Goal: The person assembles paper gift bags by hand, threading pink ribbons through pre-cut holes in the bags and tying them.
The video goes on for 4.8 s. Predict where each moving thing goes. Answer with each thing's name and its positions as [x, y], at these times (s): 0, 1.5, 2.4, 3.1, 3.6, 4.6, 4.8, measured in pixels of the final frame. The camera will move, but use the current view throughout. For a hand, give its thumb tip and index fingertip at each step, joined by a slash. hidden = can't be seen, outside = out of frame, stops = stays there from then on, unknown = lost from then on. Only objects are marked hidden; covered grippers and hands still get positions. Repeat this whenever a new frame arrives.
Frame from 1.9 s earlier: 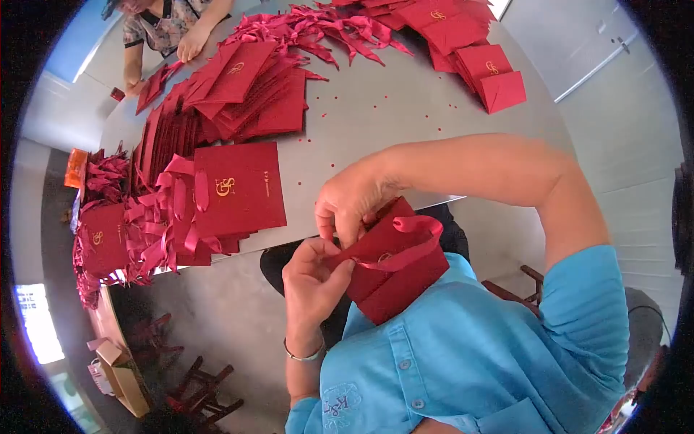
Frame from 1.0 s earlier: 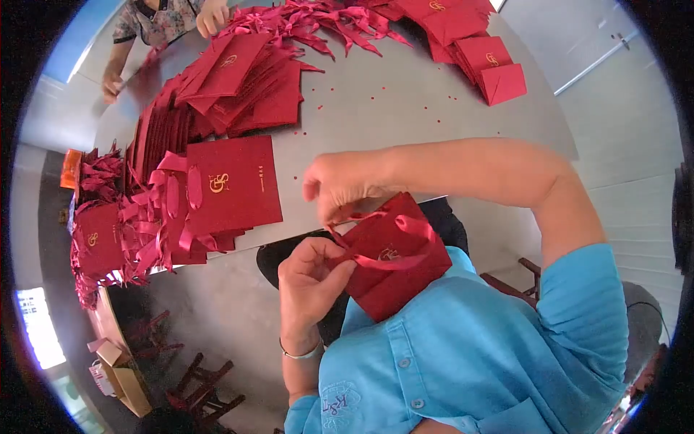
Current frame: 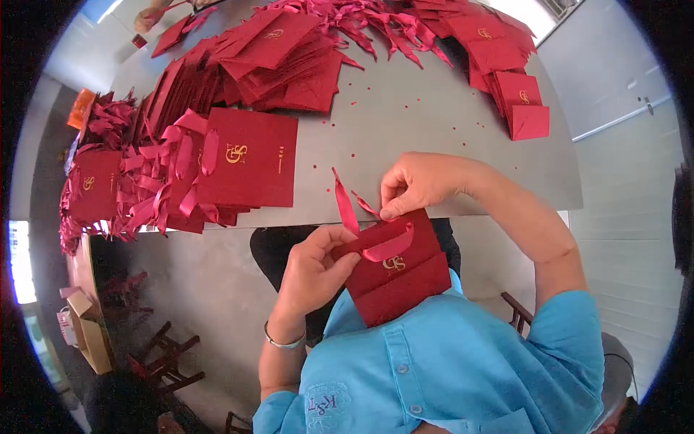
red paper gift bag with gold logo: [395, 267] [393, 272] [392, 268] [394, 271] [392, 267] [397, 206] [390, 207]
pink satin ribbon: [388, 248] [381, 244] [381, 240] [382, 238] [377, 231] [401, 162] [396, 145]
left hand: [354, 256]/[352, 237] [357, 251]/[355, 238] [354, 249]/[353, 238] [357, 255]/[355, 240] [354, 246]/[352, 232] [377, 177]/[372, 154] [415, 211]/[405, 167]
right hand: [386, 219]/[394, 215] [360, 200]/[379, 201] [381, 195]/[402, 195] [387, 191]/[402, 190] [406, 203]/[415, 203] [410, 147]/[425, 160] [412, 149]/[427, 156]

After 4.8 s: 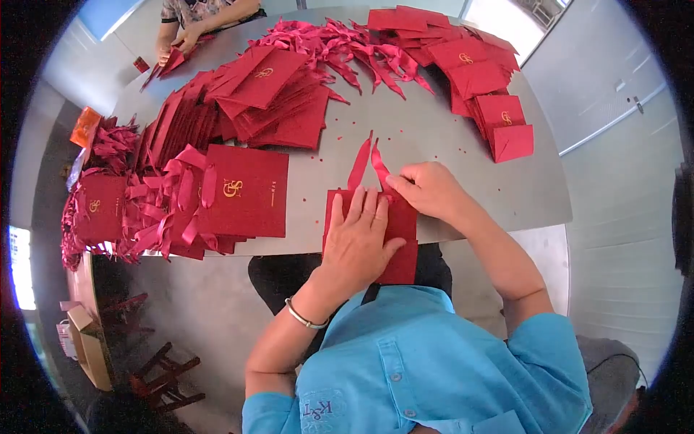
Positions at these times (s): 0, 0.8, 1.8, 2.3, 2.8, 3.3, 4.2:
red paper gift bag with gold logo: [372, 237] [373, 235] [377, 236] [376, 235] [380, 237] [376, 237] [388, 244]
pink satin ribbon: [375, 179] [382, 170] [364, 171] [378, 199] [378, 199] [378, 199] [382, 210]
left hand: [396, 239]/[384, 198] [403, 247]/[385, 197] [406, 244]/[385, 196] [405, 245]/[386, 196] [382, 234]/[365, 192] [349, 208]/[331, 189] [354, 214]/[338, 210]
right hand: [393, 180]/[408, 185] [378, 137]/[387, 144] [375, 171]/[369, 153] [410, 149]/[401, 138] [416, 201]/[416, 184] [414, 199]/[413, 189] [437, 234]/[444, 219]

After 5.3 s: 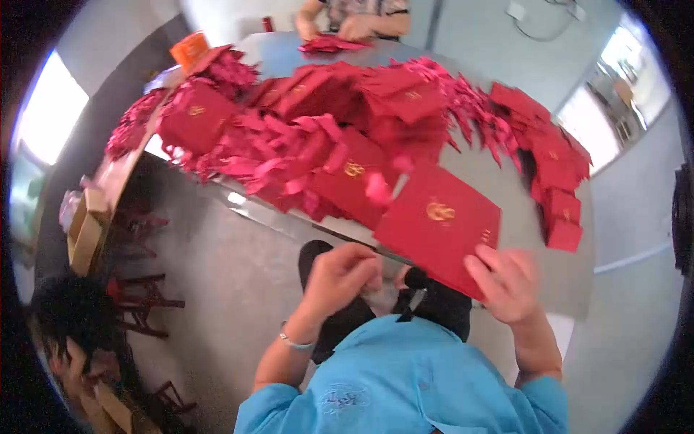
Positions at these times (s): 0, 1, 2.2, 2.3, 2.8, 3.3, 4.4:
red paper gift bag with gold logo: [439, 228] [442, 257] [416, 278] [416, 279] [418, 297] [413, 297] [420, 302]
pink satin ribbon: hidden hidden [480, 144] [488, 151] [517, 204] [495, 207] [484, 226]
left hand: [374, 262]/[374, 261] [433, 221]/[425, 216] [411, 243]/[407, 236] [409, 243]/[408, 235] [421, 261]/[420, 258] [415, 262]/[415, 258] [426, 266]/[431, 258]
right hand: [482, 276]/[474, 261] [446, 308]/[438, 290] [499, 175]/[504, 177] [515, 190]/[519, 192] [564, 221]/[569, 219] [540, 214]/[545, 209] [448, 262]/[447, 256]

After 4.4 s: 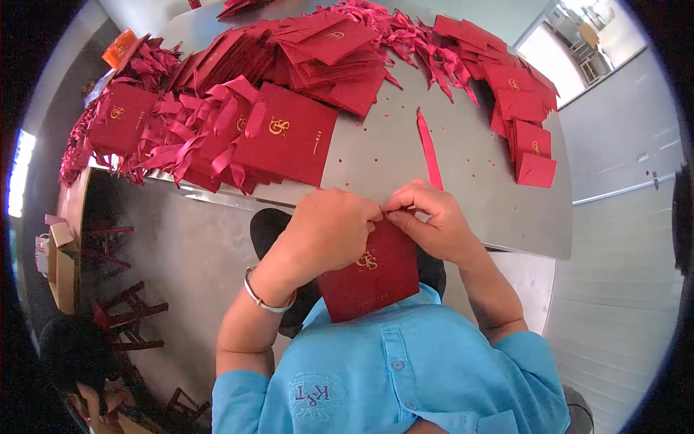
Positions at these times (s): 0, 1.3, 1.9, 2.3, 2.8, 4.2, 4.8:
red paper gift bag with gold logo: [369, 269] [368, 269] [364, 270] [355, 272] [352, 269] [357, 269] [360, 271]
pink satin ribbon: [433, 168] [421, 159] [416, 164] [404, 171] stops
left hand: [369, 225]/[374, 215] [371, 220]/[371, 223] [355, 234]/[360, 229] [344, 233]/[352, 222] [344, 230]/[348, 219] [347, 235]/[346, 221] [360, 242]/[353, 225]
right hand: [394, 217]/[391, 210] [387, 217]/[386, 208] [385, 215]/[384, 211] [371, 216]/[372, 212] [369, 212]/[368, 209] stops

